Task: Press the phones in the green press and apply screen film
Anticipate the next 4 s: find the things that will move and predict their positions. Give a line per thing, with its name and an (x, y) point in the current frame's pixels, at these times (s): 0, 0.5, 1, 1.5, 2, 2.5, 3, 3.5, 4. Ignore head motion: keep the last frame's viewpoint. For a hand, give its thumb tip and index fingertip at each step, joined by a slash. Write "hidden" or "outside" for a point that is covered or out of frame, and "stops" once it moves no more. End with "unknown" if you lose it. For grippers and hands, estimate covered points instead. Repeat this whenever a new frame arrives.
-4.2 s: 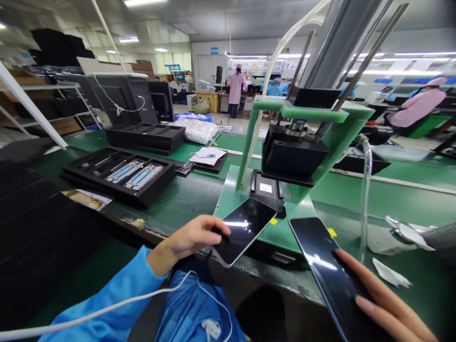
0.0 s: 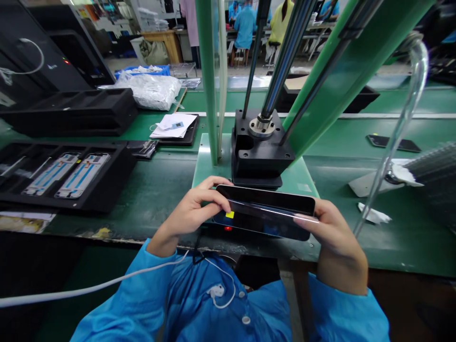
black smartphone with yellow film tab: (264, 211) (271, 205) (270, 213) (269, 211) (269, 211) (270, 211) (273, 211) stops
left hand: (222, 205)/(230, 215) (238, 226)/(267, 225) (241, 193)/(240, 193) (237, 194)/(236, 195) (235, 191)/(238, 192) (236, 188)/(239, 193) (237, 194)/(243, 195) (236, 190)/(243, 194) (224, 181)/(241, 191)
right hand: (291, 215)/(285, 215) (293, 205)/(288, 206) (297, 208)/(289, 207) (298, 207)/(288, 201) (299, 206)/(286, 195) (301, 206)/(289, 199) (306, 206)/(295, 198) (306, 206)/(289, 199) (306, 206)/(288, 198)

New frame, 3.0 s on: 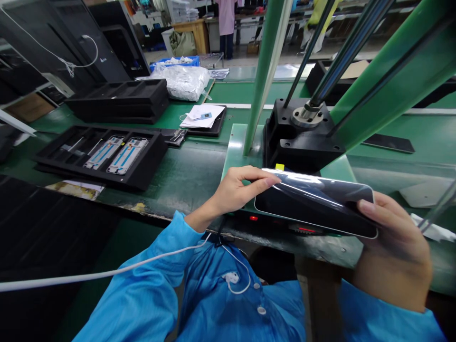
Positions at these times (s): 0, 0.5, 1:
left hand: (277, 181)/(281, 183) (276, 177)/(281, 183) (266, 166)/(279, 180)
right hand: (356, 201)/(339, 193) (357, 201)/(332, 194) (357, 201)/(330, 193)

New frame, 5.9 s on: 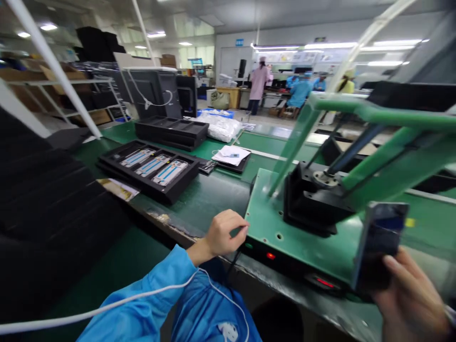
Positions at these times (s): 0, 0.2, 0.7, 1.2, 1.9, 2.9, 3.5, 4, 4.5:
black smartphone with yellow film tab: (380, 247) (373, 247) (362, 252) (359, 252) (334, 255) (336, 257) (348, 264) (354, 269) (333, 220)
left hand: (247, 228)/(249, 229) (289, 243)/(291, 229) (289, 246)/(295, 223) (290, 246)/(295, 223) (327, 234)/(298, 231) (298, 206)/(294, 235) (307, 234)/(309, 215) (304, 209)/(307, 207) unknown
right hand: (377, 249)/(371, 238) (378, 253)/(372, 242) (377, 254)/(367, 237) (376, 256)/(368, 238) (349, 257)/(336, 239) (351, 260)/(339, 239) (366, 266)/(352, 242) (377, 274)/(360, 248) (344, 223)/(331, 208)

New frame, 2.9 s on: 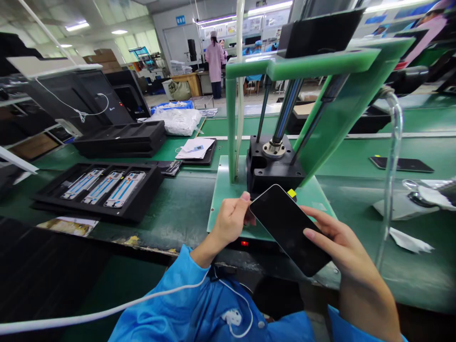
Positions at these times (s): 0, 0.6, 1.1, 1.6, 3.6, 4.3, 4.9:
black smartphone with yellow film tab: hidden hidden (261, 185) hidden (262, 227) (266, 219) (268, 226)
black smartphone with yellow film tab: (291, 229) (301, 234) (306, 237) (286, 191) hidden hidden hidden
left hand: (247, 192)/(252, 221) (268, 213)/(267, 192) (256, 191)/(261, 186) unknown
right hand: (303, 229)/(292, 209) (314, 231)/(302, 210) (323, 236)/(308, 213) (294, 192)/(284, 180) unknown

